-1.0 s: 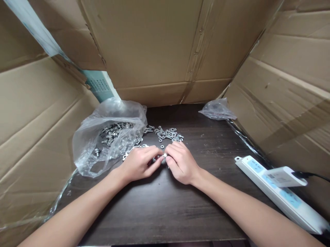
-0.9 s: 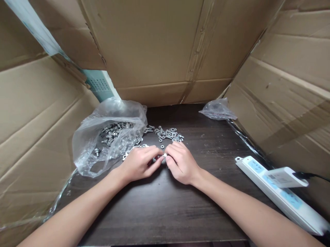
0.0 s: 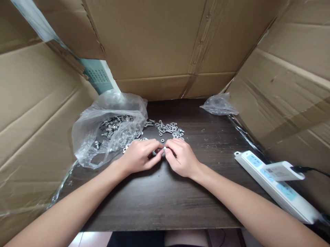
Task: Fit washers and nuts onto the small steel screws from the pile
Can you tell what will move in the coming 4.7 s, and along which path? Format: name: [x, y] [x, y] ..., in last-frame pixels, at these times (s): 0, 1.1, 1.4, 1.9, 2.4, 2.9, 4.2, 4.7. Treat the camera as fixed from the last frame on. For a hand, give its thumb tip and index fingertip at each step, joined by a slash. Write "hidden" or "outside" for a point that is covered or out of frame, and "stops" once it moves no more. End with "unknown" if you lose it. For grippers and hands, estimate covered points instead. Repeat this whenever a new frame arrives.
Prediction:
right hand: [166, 149]/[169, 155] [165, 150]/[166, 155] [165, 150]/[165, 155] [166, 151]/[168, 156] [166, 150]/[167, 155] [166, 149]/[166, 154] [165, 144]/[159, 147] [167, 144]/[162, 152]

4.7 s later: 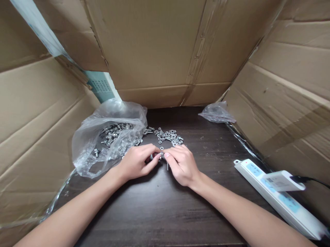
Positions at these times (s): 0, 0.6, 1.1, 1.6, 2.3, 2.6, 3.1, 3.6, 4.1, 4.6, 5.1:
right hand: [166, 153]/[162, 161] [167, 153]/[162, 161] [166, 152]/[158, 151] [166, 152]/[161, 154] [164, 156]/[162, 157] stops

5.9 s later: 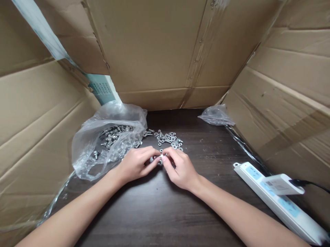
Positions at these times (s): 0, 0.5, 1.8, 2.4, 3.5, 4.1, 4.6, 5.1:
right hand: [164, 157]/[162, 159] [165, 159]/[165, 163] [165, 156]/[168, 167] [165, 156]/[168, 167] [165, 156]/[167, 166] [167, 154]/[171, 164] stops

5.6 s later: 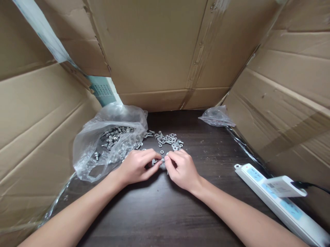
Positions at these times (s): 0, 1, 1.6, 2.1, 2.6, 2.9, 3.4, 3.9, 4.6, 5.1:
right hand: [167, 156]/[172, 168] [167, 156]/[172, 168] [167, 156]/[171, 167] [167, 156]/[165, 162] [166, 158]/[166, 165] [165, 158]/[164, 159] [166, 158]/[164, 160] [166, 156]/[164, 159] [166, 157]/[165, 160] [167, 156]/[167, 165]

